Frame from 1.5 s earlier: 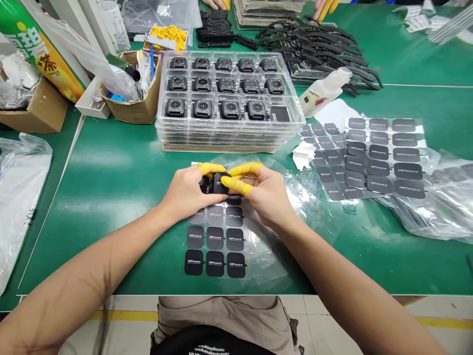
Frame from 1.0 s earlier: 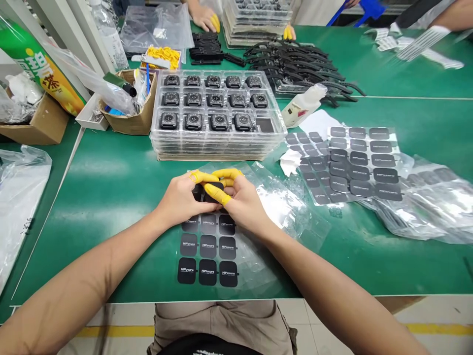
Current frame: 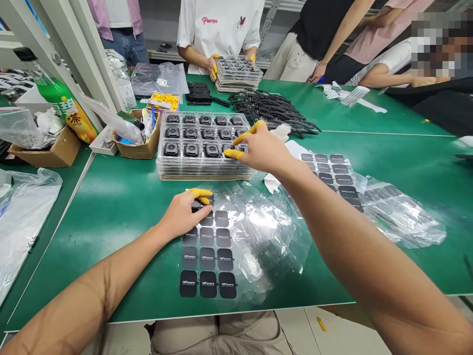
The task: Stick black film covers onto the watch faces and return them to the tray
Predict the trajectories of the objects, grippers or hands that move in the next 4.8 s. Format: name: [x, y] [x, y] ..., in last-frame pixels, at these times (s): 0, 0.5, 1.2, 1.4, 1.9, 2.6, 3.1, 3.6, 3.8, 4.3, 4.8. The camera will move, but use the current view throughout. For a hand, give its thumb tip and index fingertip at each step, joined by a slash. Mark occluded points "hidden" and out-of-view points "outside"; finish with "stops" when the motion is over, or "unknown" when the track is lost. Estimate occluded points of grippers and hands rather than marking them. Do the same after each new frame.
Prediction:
black smartwatch body: [229, 150] [219, 176] [211, 202] [211, 200] [207, 202] [204, 203] [212, 200] [214, 206] [209, 198] [195, 182] [211, 205]
clear sheet of black film covers: [207, 245] [207, 245] [207, 245] [207, 245] [207, 245] [207, 245] [207, 245] [207, 245] [207, 245] [214, 231] [214, 246]
small white wiping cloth: [271, 183] hidden hidden hidden [211, 199] [204, 196] [242, 186] stops
left hand: [212, 207]/[212, 197] [218, 215]/[211, 190] [215, 214]/[210, 195] [216, 213]/[209, 193] [211, 214]/[210, 196] [214, 215]/[211, 196] [218, 214]/[209, 194] [218, 218]/[213, 197] [218, 210]/[206, 191] [206, 189]/[196, 178] [217, 216]/[213, 195]
right hand: [222, 157]/[233, 148] [217, 179]/[224, 174] [232, 192]/[232, 193] [253, 191]/[259, 182] [222, 200]/[219, 198] [215, 197]/[216, 196] [233, 186]/[233, 182] [215, 198]/[218, 188] [216, 195]/[218, 188] [225, 197]/[226, 201] [214, 200]/[218, 199]

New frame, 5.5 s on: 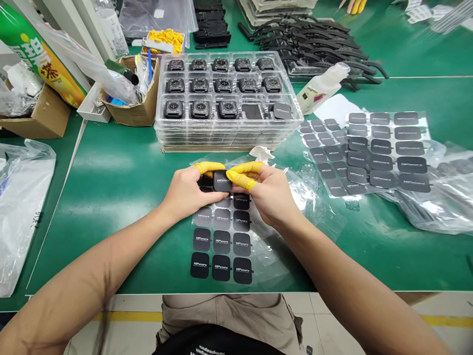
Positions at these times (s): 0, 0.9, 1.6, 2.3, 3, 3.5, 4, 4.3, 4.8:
black smartwatch body: [222, 181] [261, 117] [258, 112] [255, 108] stops
black smartwatch body: [228, 109] [228, 109] [222, 111] [223, 180] [217, 176] [219, 179] [223, 182] [221, 178] [221, 176]
small white wiping cloth: [261, 154] [261, 154] [261, 154] [261, 154] [258, 154] [224, 186] [243, 175] [246, 151] [261, 153]
black film cover with logo: [222, 180] [261, 116] [258, 111] [255, 107] stops
left hand: [227, 195]/[225, 170] [227, 187]/[220, 165] [218, 183]/[220, 168] [229, 193]/[216, 164] [225, 189]/[218, 168] [225, 194]/[222, 172] [231, 198]/[224, 174] [231, 195]/[221, 169] [232, 191]/[219, 164]
right hand: [224, 175]/[231, 174] [260, 101]/[261, 111] [217, 117]/[229, 113] [217, 172]/[218, 169] [264, 153]/[270, 153] [222, 180]/[216, 184] [241, 177]/[234, 181] [233, 165]/[233, 166] [238, 172]/[231, 162]

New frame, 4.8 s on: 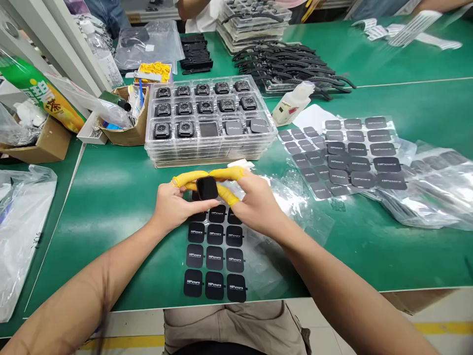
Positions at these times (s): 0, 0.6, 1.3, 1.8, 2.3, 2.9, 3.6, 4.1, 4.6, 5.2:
black smartwatch body: [207, 188] [208, 188] [198, 179] [202, 186] [200, 188] [198, 186] [194, 182] [178, 165] [203, 190] [220, 211]
clear sheet of black film covers: [215, 242] [215, 242] [214, 227] [214, 228] [211, 237] [210, 231] [211, 232] [209, 222] [222, 221] [237, 232]
left hand: [219, 201]/[206, 177] [216, 201]/[205, 178] [209, 193]/[191, 170] [213, 201]/[198, 176] [212, 200]/[193, 177] [212, 198]/[192, 175] [207, 192]/[184, 171] [183, 167]/[184, 165] [213, 200]/[195, 178] [225, 228]/[221, 194]
right hand: [222, 184]/[215, 174] [220, 187]/[212, 181] [236, 166]/[237, 160] [219, 182]/[217, 164] [214, 185]/[212, 176] [211, 184]/[208, 180] [212, 196]/[214, 178] [210, 192]/[211, 175] [216, 182]/[212, 176] [217, 178]/[219, 178]

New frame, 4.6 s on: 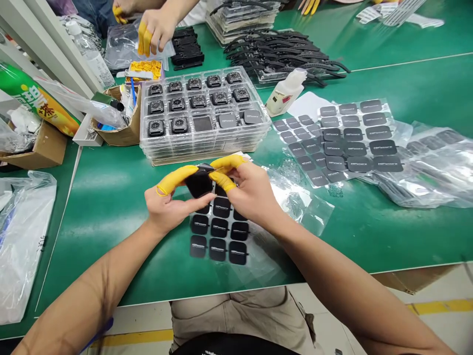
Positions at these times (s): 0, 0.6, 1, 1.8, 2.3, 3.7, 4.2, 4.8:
black smartwatch body: [199, 184] [216, 203] [214, 196] [208, 185] [209, 186] [210, 188] [202, 126] [202, 125]
clear sheet of black film covers: [220, 214] [235, 223] [230, 230] [208, 224] [207, 224] [207, 224] [206, 223] [206, 214]
black film cover with logo: [205, 170] [208, 172] [208, 171] [207, 185] [209, 185] [210, 187] [202, 125] [202, 124]
left hand: [210, 194]/[192, 173] [223, 220]/[217, 188] [224, 215]/[216, 182] [217, 201]/[208, 173] [218, 204]/[209, 176] [221, 208]/[212, 178] [202, 194]/[211, 185] [198, 183]/[200, 176]
right hand: [212, 176]/[208, 170] [212, 171]/[214, 172] [209, 170]/[211, 176] [206, 182]/[215, 181] [206, 185]/[215, 181] [202, 184]/[208, 172] [193, 111]/[199, 112] [176, 138]/[178, 124]

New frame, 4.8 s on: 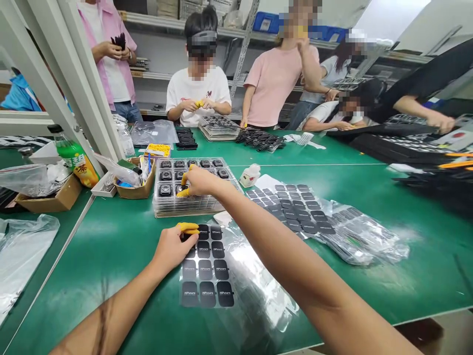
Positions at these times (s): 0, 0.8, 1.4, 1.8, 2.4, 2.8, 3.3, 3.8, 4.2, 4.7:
black smartwatch body: [182, 190] [204, 237] [200, 234] [197, 228] [199, 231] [196, 227] [195, 225] [197, 229] [204, 238] [203, 237]
clear sheet of black film covers: [205, 263] [206, 264] [206, 264] [206, 264] [206, 264] [206, 264] [209, 251] [218, 259] [214, 270] [214, 270]
small white wiping cloth: [223, 218] [223, 218] [223, 218] [222, 217] [209, 226] [222, 216] stops
black film cover with logo: [216, 233] [216, 233] [216, 233] [216, 233] [216, 233] [216, 233] [223, 221] [237, 217] [205, 233] [204, 234]
left hand: [198, 234]/[199, 228] [210, 249]/[203, 228] [209, 244]/[200, 226] [205, 240]/[198, 223] [205, 243]/[201, 226] [204, 235]/[194, 219] [203, 234]/[193, 216] [206, 239]/[197, 221] [208, 247]/[204, 227] [208, 248]/[204, 227]
right hand: [183, 196]/[184, 187] [202, 233]/[200, 232] [233, 220]/[234, 219] [225, 217]/[226, 217] [202, 229]/[202, 229] [218, 217]/[219, 211] [218, 221]/[219, 216] [237, 218]/[238, 215] [204, 233]/[209, 230] [203, 235]/[209, 230]

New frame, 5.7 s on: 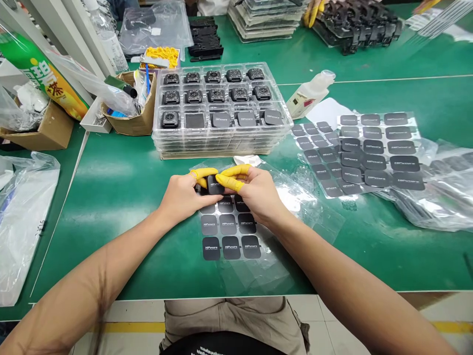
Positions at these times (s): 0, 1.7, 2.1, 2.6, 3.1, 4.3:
black smartwatch body: [215, 185] hidden [193, 121] stops
black smartwatch body: [170, 119] [165, 121] [200, 192] [198, 183] [217, 177] [213, 181]
black film cover with logo: [215, 184] hidden [193, 120] stops
left hand: [220, 196]/[216, 175] [212, 188]/[215, 174] [221, 197]/[214, 173] [204, 185]/[207, 168] [223, 196]/[214, 169] [223, 196]/[214, 165]
right hand: [214, 181]/[223, 177] [163, 132]/[170, 120] [197, 166]/[206, 167] [195, 188]/[190, 180] [209, 170]/[216, 164] [209, 175]/[214, 170]

